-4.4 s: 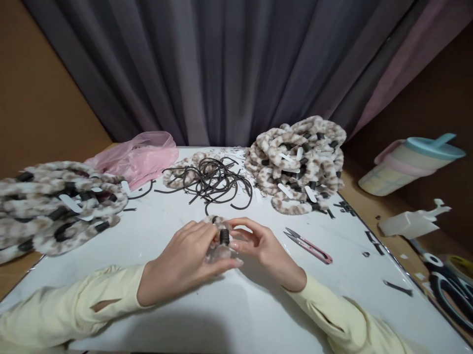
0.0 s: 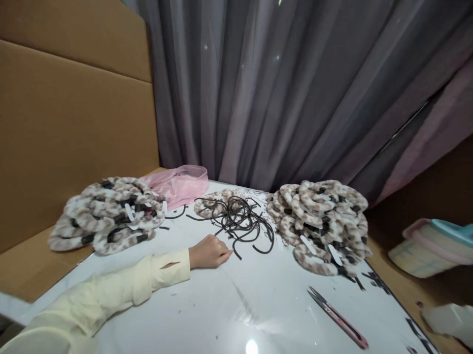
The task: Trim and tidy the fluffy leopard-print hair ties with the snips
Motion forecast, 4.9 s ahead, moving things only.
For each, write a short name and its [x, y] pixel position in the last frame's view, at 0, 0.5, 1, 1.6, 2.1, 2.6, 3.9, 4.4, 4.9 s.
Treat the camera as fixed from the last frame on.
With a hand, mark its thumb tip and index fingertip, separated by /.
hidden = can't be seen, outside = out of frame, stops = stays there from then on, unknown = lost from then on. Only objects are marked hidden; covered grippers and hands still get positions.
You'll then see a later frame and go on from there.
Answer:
fluffy leopard-print hair tie: hidden hidden hidden hidden hidden [236, 190] [246, 177] [256, 177] [264, 201]
fluffy leopard-print hair tie: hidden hidden hidden hidden hidden hidden hidden [256, 195] [238, 218]
leopard-print hair tie with white tag: [208, 207] [208, 207] [208, 207] [208, 207] [208, 207] [217, 204] hidden [214, 223] [209, 218]
left hand: [232, 251]/[219, 260] [233, 252]/[219, 261] [234, 253]/[226, 253] [235, 255]/[227, 254] [228, 186]/[227, 189] [206, 203]/[217, 200] unknown

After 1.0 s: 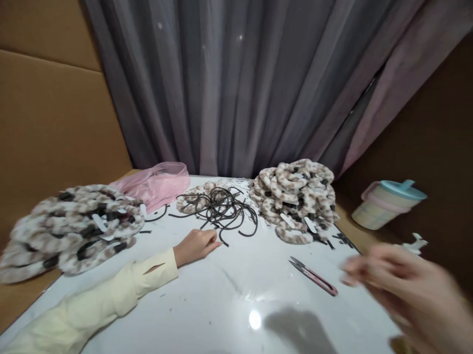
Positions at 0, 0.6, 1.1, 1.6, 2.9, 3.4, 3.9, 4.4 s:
fluffy leopard-print hair tie: hidden hidden hidden [216, 181] [224, 167] [233, 165] [240, 187] [227, 242]
fluffy leopard-print hair tie: hidden hidden hidden hidden hidden [237, 183] [220, 208] [226, 206]
leopard-print hair tie with white tag: [190, 203] [190, 203] [190, 203] [199, 198] hidden [199, 217] [191, 213] [187, 209]
left hand: [220, 242]/[212, 244] [221, 244]/[214, 244] [207, 178]/[207, 182] [187, 199]/[198, 195] unknown
right hand: [353, 258]/[342, 257] [312, 237]/[317, 244] [233, 180]/[235, 188] [218, 181]/[218, 183] [228, 160]/[224, 154] [235, 166]/[233, 158] [250, 190]/[242, 175] [248, 239]/[237, 234]

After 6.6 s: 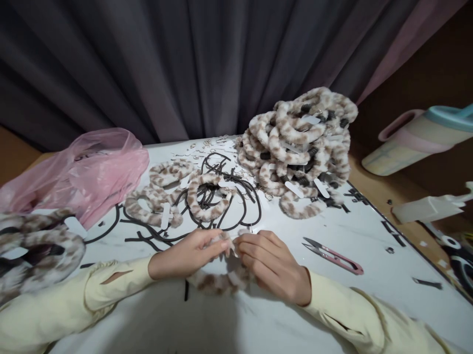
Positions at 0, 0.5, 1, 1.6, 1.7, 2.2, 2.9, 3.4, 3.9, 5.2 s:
fluffy leopard-print hair tie: [219, 267] [218, 265] [232, 278] [251, 311] [253, 315] [218, 239] [245, 269] [236, 243] [205, 234] [248, 252]
black cord strip: hidden hidden hidden hidden hidden hidden [148, 231] [185, 209] outside [303, 206]
left hand: [233, 242]/[223, 257] [231, 242]/[220, 260] [224, 267]/[214, 278] [227, 299]/[236, 305] [225, 303]/[234, 313] [228, 270]/[235, 260] [227, 276]/[235, 266] [217, 265]/[231, 250] [215, 219]/[226, 218] [278, 210]/[266, 212]
right hand: [248, 265]/[239, 263] [250, 254]/[241, 261] [234, 254]/[240, 254] [247, 313]/[239, 306] [249, 317]/[243, 309] [216, 265]/[222, 273] [148, 227]/[149, 225] [180, 184]/[172, 161] unknown

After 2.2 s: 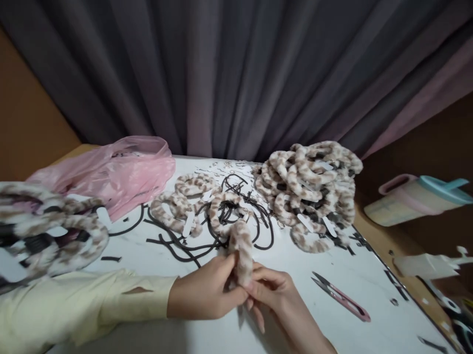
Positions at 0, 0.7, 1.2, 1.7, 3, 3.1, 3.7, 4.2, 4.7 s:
fluffy leopard-print hair tie: [241, 256] [256, 293] [249, 265] [233, 248] [273, 273] [275, 261] [281, 274] [286, 267] [267, 235]
black cord strip: hidden [167, 236] [226, 222] [465, 246] [323, 240] [325, 241] [312, 250] [311, 242] [313, 235]
left hand: [249, 289]/[253, 280] [237, 298]/[245, 289] [227, 284]/[242, 271] [245, 236]/[252, 237] [302, 239]/[287, 239] [303, 235]/[290, 240] [300, 228]/[288, 239] [304, 228]/[286, 230] [282, 223]/[283, 219]
right hand: [242, 281]/[243, 291] [170, 232]/[168, 230] [229, 200]/[217, 179] [440, 213]/[390, 165] [314, 242]/[302, 244] [310, 246]/[299, 243] [304, 248]/[291, 254] [317, 240]/[306, 244] [325, 232]/[314, 236]

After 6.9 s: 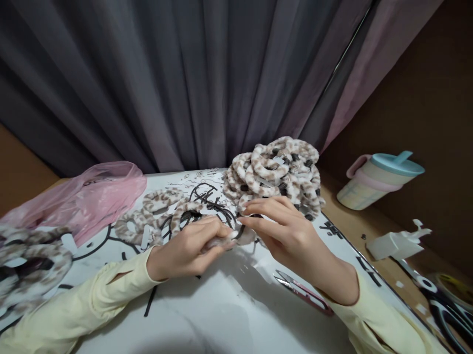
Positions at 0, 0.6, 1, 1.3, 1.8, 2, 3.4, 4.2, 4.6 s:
fluffy leopard-print hair tie: [231, 236] [238, 242] [227, 241] [227, 241] [230, 246] [229, 249] [229, 235] [234, 242] [241, 244]
black cord strip: [248, 218] [250, 222] [233, 227] [233, 228] hidden hidden [232, 235] [237, 240] [241, 243]
left hand: [226, 244]/[230, 243] [219, 250]/[248, 246] [226, 231]/[233, 224] [228, 234]/[231, 231] [232, 234]/[230, 238] [232, 226]/[229, 231] [227, 236]/[223, 246] [222, 242]/[242, 240] [233, 260]/[236, 269]
right hand: [259, 222]/[240, 225] [247, 228]/[229, 230] [241, 235]/[229, 221] [239, 229]/[228, 228] [243, 233]/[233, 234] [240, 227]/[236, 223] [236, 233]/[247, 256] [244, 231]/[236, 234] [243, 228]/[242, 223]

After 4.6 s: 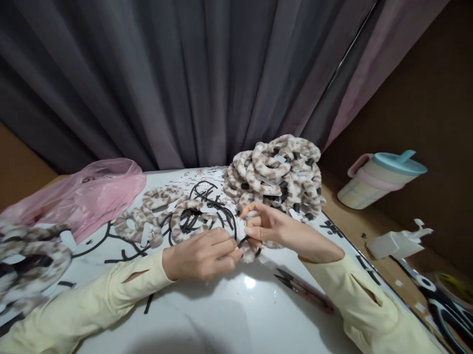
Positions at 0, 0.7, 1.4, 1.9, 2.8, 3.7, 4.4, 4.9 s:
fluffy leopard-print hair tie: [242, 243] [242, 263] [230, 238] [222, 232] [225, 226] [232, 246] [222, 237] [221, 239]
black cord strip: [242, 242] [237, 249] [234, 235] [230, 225] [229, 238] [256, 261] [224, 215] [223, 213]
left hand: [234, 259]/[237, 267] [232, 273]/[229, 277] [228, 234]/[232, 238] [227, 201]/[220, 216] [227, 212]/[225, 223] [237, 228]/[239, 225] [228, 203]/[223, 215] [227, 206]/[221, 217]
right hand: [244, 226]/[244, 221] [244, 266]/[251, 275] [249, 232]/[238, 240] [234, 235]/[226, 225] [230, 227]/[240, 247] [239, 224]/[244, 237] [255, 209]/[250, 215] [261, 225]/[265, 239]

